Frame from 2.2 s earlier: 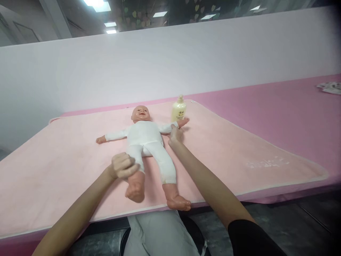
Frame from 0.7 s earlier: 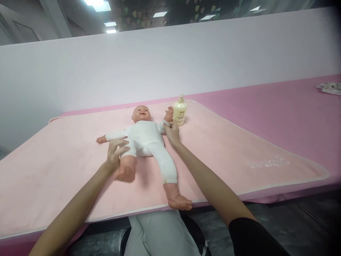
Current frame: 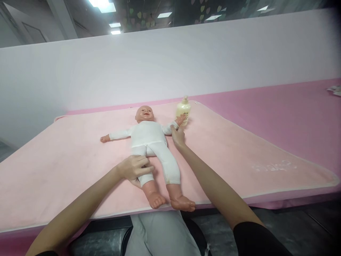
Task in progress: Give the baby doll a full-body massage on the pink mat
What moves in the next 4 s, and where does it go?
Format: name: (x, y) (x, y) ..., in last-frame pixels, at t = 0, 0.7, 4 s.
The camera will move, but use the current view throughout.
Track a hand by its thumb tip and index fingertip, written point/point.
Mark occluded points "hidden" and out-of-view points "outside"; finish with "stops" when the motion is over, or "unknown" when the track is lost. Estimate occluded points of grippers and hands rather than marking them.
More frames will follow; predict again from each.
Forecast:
left hand: (148, 189)/(154, 170) (144, 182)/(146, 164) (126, 132)/(124, 122)
right hand: (172, 125)/(173, 127) (174, 165)/(164, 158) (158, 149)/(157, 145)

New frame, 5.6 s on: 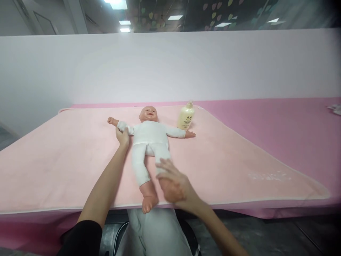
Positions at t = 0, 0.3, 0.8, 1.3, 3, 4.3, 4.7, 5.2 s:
left hand: (127, 129)/(123, 124) (131, 132)/(132, 121) unknown
right hand: (161, 187)/(155, 176) (157, 147)/(151, 138) (164, 178)/(156, 170) (155, 175)/(149, 170) (182, 128)/(189, 124) (195, 128)/(193, 132) (194, 127)/(191, 132) (192, 126)/(190, 132)

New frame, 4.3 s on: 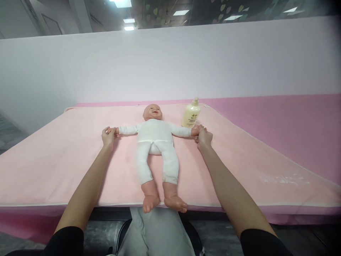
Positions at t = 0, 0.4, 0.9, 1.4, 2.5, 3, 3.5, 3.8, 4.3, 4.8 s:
left hand: (115, 128)/(110, 127) (115, 128)/(112, 126) (114, 129)/(112, 127) (110, 129)/(112, 128) (110, 127)/(112, 129) (112, 129)/(111, 130) (106, 130)/(110, 129) (107, 127)/(110, 128) (110, 130)/(110, 127) (111, 129)/(111, 128)

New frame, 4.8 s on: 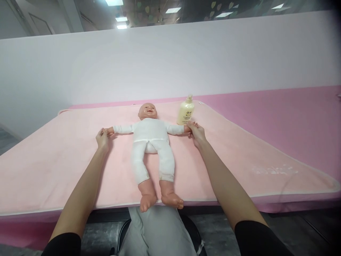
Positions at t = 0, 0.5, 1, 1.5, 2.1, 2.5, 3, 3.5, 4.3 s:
right hand: (186, 122)/(190, 126) (190, 122)/(191, 128) (189, 121)/(190, 126) (193, 121)/(190, 126) (195, 122)/(189, 124) (195, 120)/(191, 126) (195, 122)/(195, 125) (200, 118)/(196, 123) (198, 119)/(197, 125)

